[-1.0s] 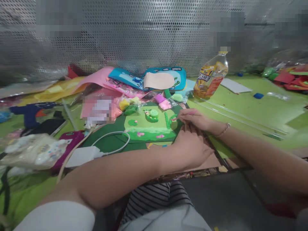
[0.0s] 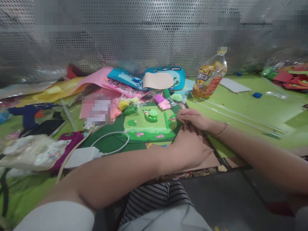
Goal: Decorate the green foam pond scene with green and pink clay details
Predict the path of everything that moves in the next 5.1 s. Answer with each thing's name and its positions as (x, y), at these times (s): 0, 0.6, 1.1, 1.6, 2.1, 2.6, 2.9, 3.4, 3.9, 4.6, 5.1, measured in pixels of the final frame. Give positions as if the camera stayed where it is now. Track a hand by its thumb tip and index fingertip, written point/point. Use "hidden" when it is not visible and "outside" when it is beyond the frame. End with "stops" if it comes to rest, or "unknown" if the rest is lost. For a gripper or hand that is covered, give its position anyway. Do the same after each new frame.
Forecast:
pink clay sculpting tool: (175, 118) (177, 112) (175, 115) (174, 117) (173, 118) (173, 118) (172, 118) (174, 116) (177, 116) hidden hidden
left hand: (213, 148)/(199, 127) (214, 148)/(199, 128) (213, 148)/(198, 128) (213, 148)/(198, 127) (213, 148)/(198, 129) (214, 149)/(199, 128) (214, 148)/(200, 128) (214, 148)/(199, 128) (212, 148)/(200, 126) (213, 149)/(197, 139) (211, 150)/(196, 144)
right hand: (178, 117)/(184, 122) (180, 112)/(185, 119) (175, 114)/(175, 119) (174, 114)/(173, 120) (173, 115)/(173, 121) (172, 115)/(172, 121) (173, 114)/(173, 121) (176, 111)/(175, 117) (180, 111)/(182, 120) (175, 119)/(164, 120) (175, 122)/(164, 122)

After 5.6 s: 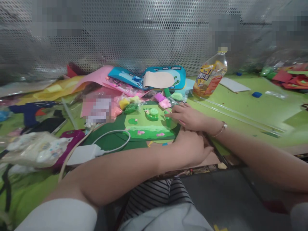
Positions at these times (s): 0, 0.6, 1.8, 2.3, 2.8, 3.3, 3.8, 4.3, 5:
pink clay sculpting tool: hidden (183, 109) (181, 114) (180, 117) (180, 115) (181, 116) (180, 116) (181, 118) (184, 106)
left hand: (213, 148)/(198, 135) (215, 146)/(198, 125) (213, 145)/(198, 126) (213, 146)/(197, 129) (213, 145)/(197, 126) (213, 146)/(197, 128) (213, 146)/(197, 128) (213, 146)/(200, 130) (213, 148)/(198, 133)
right hand: (176, 118)/(166, 118) (180, 110)/(179, 112) (178, 116)/(178, 118) (178, 120)/(176, 121) (178, 119)/(178, 120) (178, 120)/(177, 121) (179, 119)/(178, 120) (178, 121)/(176, 123) (181, 103)/(184, 108)

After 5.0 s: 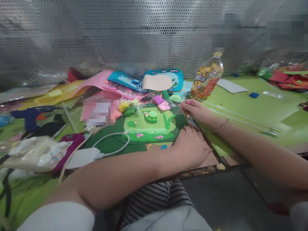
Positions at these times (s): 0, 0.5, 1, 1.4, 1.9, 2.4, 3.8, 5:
pink clay sculpting tool: (182, 108) (180, 111) (180, 110) (179, 111) (179, 111) (179, 111) (176, 115) (175, 115)
right hand: (179, 105)/(182, 110) (179, 108)/(181, 111) (178, 107)/(181, 110) (176, 109)/(179, 112) (176, 109)/(179, 112) (177, 108)/(179, 112) (173, 114)/(176, 116) (172, 114)/(176, 115)

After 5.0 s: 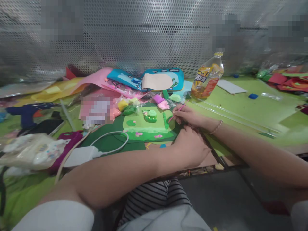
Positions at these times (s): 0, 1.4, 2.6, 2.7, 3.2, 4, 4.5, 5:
left hand: (210, 148)/(196, 136) (223, 163)/(208, 135) (223, 164)/(208, 137) (223, 164)/(209, 138) (223, 165)/(208, 139) (222, 164)/(208, 142) (223, 165)/(207, 143) (222, 164)/(205, 144)
right hand: (172, 113)/(176, 115) (172, 112)/(173, 114) (173, 118)/(175, 122) (173, 118)/(175, 121) (173, 121)/(177, 124) (175, 124)/(179, 127) (176, 127)/(180, 130) (176, 130)/(179, 133)

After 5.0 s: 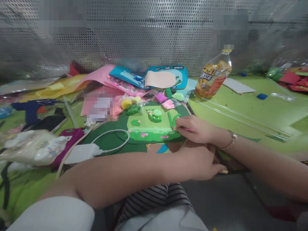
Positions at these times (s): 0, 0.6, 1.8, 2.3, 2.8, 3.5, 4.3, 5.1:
pink clay sculpting tool: hidden (183, 115) (179, 115) (179, 114) (179, 114) (181, 110) (183, 106) (185, 106)
left hand: (227, 168)/(209, 145) (227, 167)/(212, 137) stops
right hand: (178, 130)/(182, 133) (180, 117)/(180, 119) (176, 112)/(178, 114) (175, 111)/(177, 113) (176, 110)/(178, 112) (178, 107)/(180, 109) (181, 103)/(183, 106) (184, 103)/(186, 106)

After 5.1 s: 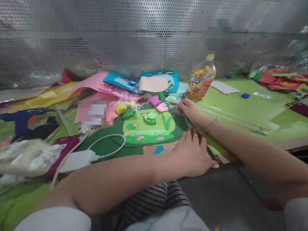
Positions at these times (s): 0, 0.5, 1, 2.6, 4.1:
right hand: (177, 105)/(179, 108) (173, 105)/(176, 108) (180, 98)/(180, 99) unknown

